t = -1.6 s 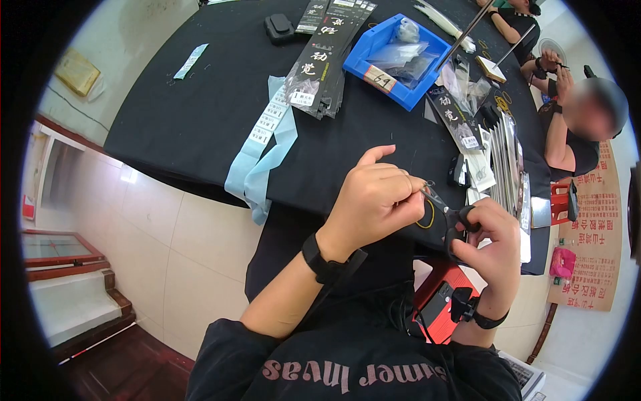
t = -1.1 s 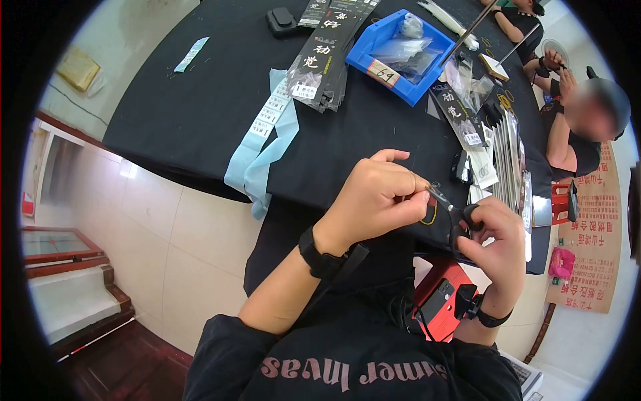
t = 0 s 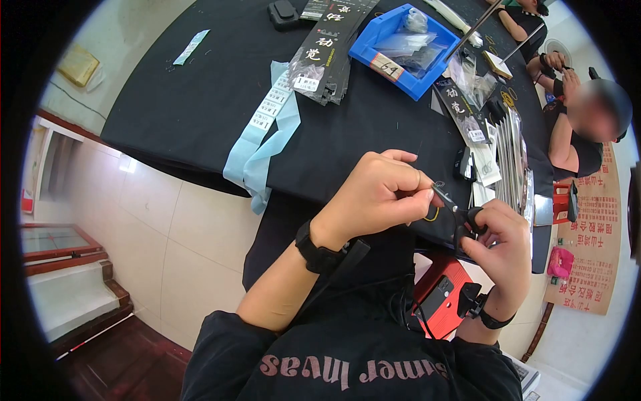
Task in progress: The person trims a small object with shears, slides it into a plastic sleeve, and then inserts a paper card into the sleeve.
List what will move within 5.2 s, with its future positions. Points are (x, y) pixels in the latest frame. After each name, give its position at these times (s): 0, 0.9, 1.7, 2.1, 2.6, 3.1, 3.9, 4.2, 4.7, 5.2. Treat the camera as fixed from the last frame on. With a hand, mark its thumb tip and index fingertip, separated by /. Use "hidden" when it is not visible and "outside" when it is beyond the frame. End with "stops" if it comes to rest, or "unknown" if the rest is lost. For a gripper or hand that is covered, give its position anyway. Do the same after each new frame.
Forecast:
small bunch of fishing hooks on line: (436, 184) (434, 184) (432, 178) (431, 175) (431, 176) (433, 179) (435, 185) (432, 177) (418, 155) (424, 165)
left hand: (426, 194)/(430, 204) (424, 192)/(424, 201) (421, 187)/(425, 192) (422, 183)/(420, 193) (422, 184)/(427, 195) (423, 188)/(428, 198) (424, 192)/(427, 199) (424, 186)/(427, 198) (412, 156)/(421, 178) (416, 170)/(423, 182)
right hand: (466, 238)/(478, 228) (465, 242)/(478, 234) (462, 245)/(479, 239) (465, 243)/(480, 237) (467, 240)/(481, 231) (473, 241)/(487, 230) (474, 245)/(487, 234) (471, 252)/(487, 240) (465, 245)/(482, 231) (456, 240)/(471, 231)

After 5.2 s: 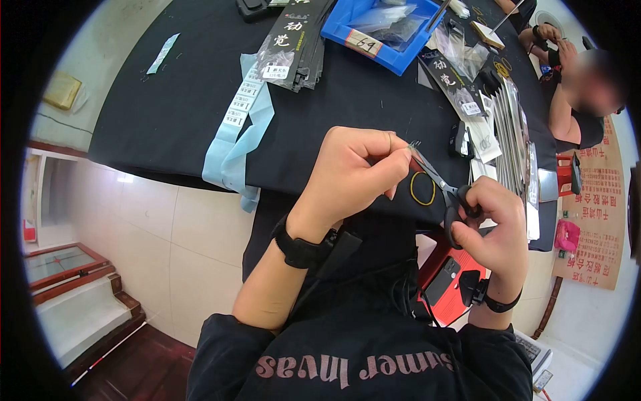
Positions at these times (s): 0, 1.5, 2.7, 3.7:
black-handled scissors: (451, 192) (452, 190) (455, 200) (458, 204)
small bunch of fishing hooks on line: (412, 145) (416, 154) (419, 155) (423, 157)
left hand: (403, 152)/(412, 165) (409, 160)/(416, 174) (409, 164)/(412, 171) (408, 166)/(407, 169)
right hand: (455, 225)/(471, 215) (461, 220)/(476, 210) (463, 227)/(477, 219) (462, 234)/(478, 228)

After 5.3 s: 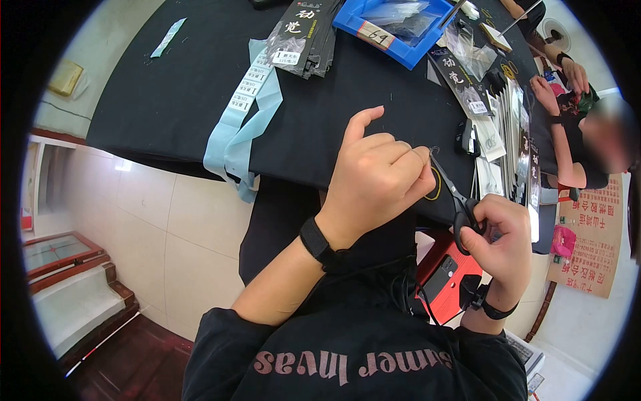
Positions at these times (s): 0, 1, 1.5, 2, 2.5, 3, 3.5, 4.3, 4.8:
black-handled scissors: (460, 200) (459, 200) (459, 199) (458, 198) (455, 197) (482, 190) (459, 197) (449, 198) (450, 205)
small bunch of fishing hooks on line: (432, 151) (432, 153) (431, 154) (431, 153) (429, 153) (422, 142) (419, 143) (424, 154) (423, 156)
left hand: (414, 159)/(418, 160) (415, 161)/(416, 164) (415, 160)/(416, 163) (416, 160)/(416, 163) (415, 163)/(413, 168) (413, 151)/(418, 162) (411, 146)/(420, 166) (419, 161)/(427, 175) (415, 162)/(422, 177)

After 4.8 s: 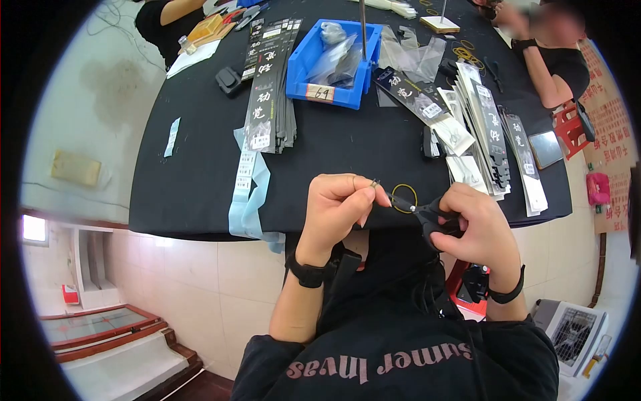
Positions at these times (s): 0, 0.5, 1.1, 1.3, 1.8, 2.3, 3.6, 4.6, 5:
black-handled scissors: (422, 212) (416, 183) (411, 179) (409, 180) (406, 178) (475, 151) hidden hidden hidden
green-handled shears: hidden hidden hidden hidden hidden (599, 98) (510, 121) (432, 211) (407, 206)
small bunch of fishing hooks on line: (375, 183) (370, 179) (376, 183) (372, 179) (371, 175) (369, 177) (379, 180) (367, 171) (379, 178)
left hand: (368, 191)/(380, 200) (367, 186)/(380, 191) (373, 188)/(383, 192) (369, 186)/(379, 188) (368, 180)/(379, 184) stops
right hand: (438, 234)/(451, 218) (428, 205)/(442, 192) (429, 197)/(437, 180) (430, 201)/(433, 181) (423, 199)/(434, 180) (487, 159)/(494, 150) (520, 129)/(516, 114) (441, 239)/(447, 221) (422, 234)/(434, 221)

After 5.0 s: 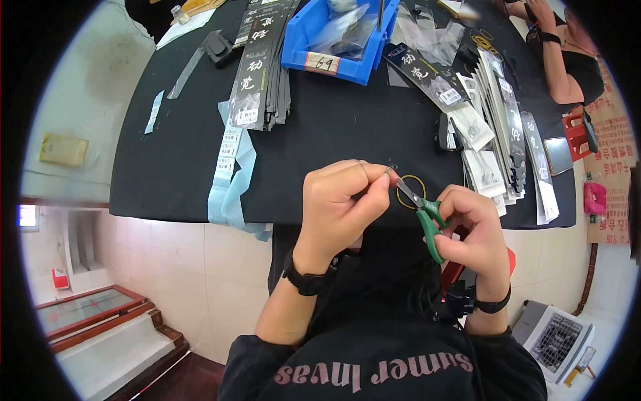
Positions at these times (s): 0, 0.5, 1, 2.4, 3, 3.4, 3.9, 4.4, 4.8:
green-handled shears: (424, 209) (426, 208) (431, 209) (431, 207) (422, 170) (412, 167) (405, 169) stops
small bunch of fishing hooks on line: (390, 169) (397, 176) (401, 181) (401, 175) (374, 162) (379, 166) (388, 177) (392, 184) (394, 184)
left hand: (375, 174)/(388, 176) (388, 185)/(393, 181) (392, 190)/(393, 185) (390, 185)/(395, 180) (370, 171)/(385, 183) (373, 175)/(387, 185) (380, 184)/(389, 194) (385, 191)/(392, 203) (387, 191)/(393, 194)
right hand: (432, 238)/(446, 224) (433, 238)/(446, 224) (438, 239)/(451, 226) (437, 241)/(449, 229) (434, 192)/(449, 173) (435, 182)/(445, 164) (405, 190)/(398, 166) (408, 194)/(406, 182) (405, 198)/(408, 184)

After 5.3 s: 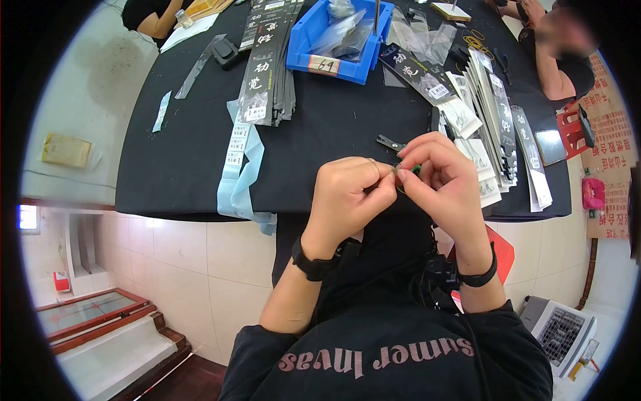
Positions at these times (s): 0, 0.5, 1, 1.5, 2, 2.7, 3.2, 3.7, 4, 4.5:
green-handled shears: (398, 147) (398, 147) (398, 147) (398, 147) (398, 147) (398, 147) (398, 147) (419, 140) (437, 152) (411, 192)
small bunch of fishing hooks on line: (395, 169) (395, 168) (394, 169) (394, 169) (393, 169) (391, 166) (391, 164) (383, 156) stops
left hand: (389, 180)/(389, 177) (387, 178)/(387, 178) (388, 178)/(386, 178) (388, 178)/(386, 177) (386, 178)/(385, 178) (382, 174)/(388, 177) (384, 172)/(389, 175) (376, 166)/(383, 167) (373, 165)/(381, 165) (372, 167)/(380, 163)
right hand: (404, 175)/(407, 172) (405, 181)/(408, 174) (399, 178)/(403, 171) (399, 176)/(403, 171) (402, 179)/(406, 175) (434, 161)/(440, 162) (428, 171)/(436, 149) (435, 167)/(446, 150) (445, 178)/(452, 155) (426, 217)/(436, 199)

